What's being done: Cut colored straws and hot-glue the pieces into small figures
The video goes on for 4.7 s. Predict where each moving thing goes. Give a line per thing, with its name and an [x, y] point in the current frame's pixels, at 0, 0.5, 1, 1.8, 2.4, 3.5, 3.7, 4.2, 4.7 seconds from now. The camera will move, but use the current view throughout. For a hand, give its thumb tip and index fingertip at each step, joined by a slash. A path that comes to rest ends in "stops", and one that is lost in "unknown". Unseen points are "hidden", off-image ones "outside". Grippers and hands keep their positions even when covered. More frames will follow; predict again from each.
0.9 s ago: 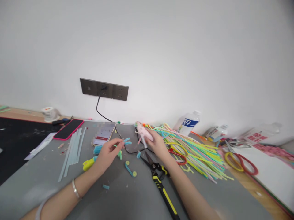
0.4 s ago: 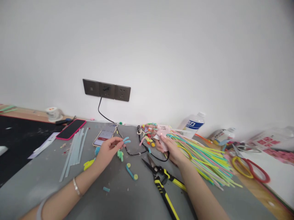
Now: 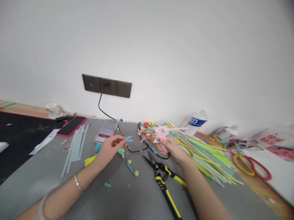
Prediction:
pink hot glue gun: [161, 133] [159, 134] [155, 138] [154, 138] [155, 138] [155, 139] [160, 135] [154, 140] [152, 141]
small bent light-blue pipe cleaner piece: [128, 139] [127, 139] [129, 141] [129, 142] [129, 140] [128, 140] [124, 134] [128, 140] [127, 139]
right hand: [159, 138]/[163, 150] [157, 138]/[162, 148] [154, 144]/[155, 151] [153, 145]/[157, 152] [155, 144]/[160, 153] [154, 145]/[158, 152] [158, 141]/[161, 150] [152, 146]/[157, 153] [149, 148]/[154, 151]

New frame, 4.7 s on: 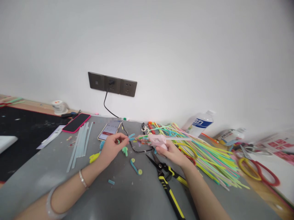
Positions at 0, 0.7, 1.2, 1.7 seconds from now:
pink hot glue gun: [157, 141] [141, 130] [141, 139] [141, 139]
small bent light-blue pipe cleaner piece: [131, 137] [125, 129] [129, 133] [135, 141]
left hand: [128, 139]/[128, 142] [122, 131]/[121, 131] [127, 134]/[126, 133] [133, 142]/[131, 142]
right hand: [153, 147]/[157, 151] [147, 135]/[144, 128] [155, 142]/[153, 135] [180, 202]/[177, 172]

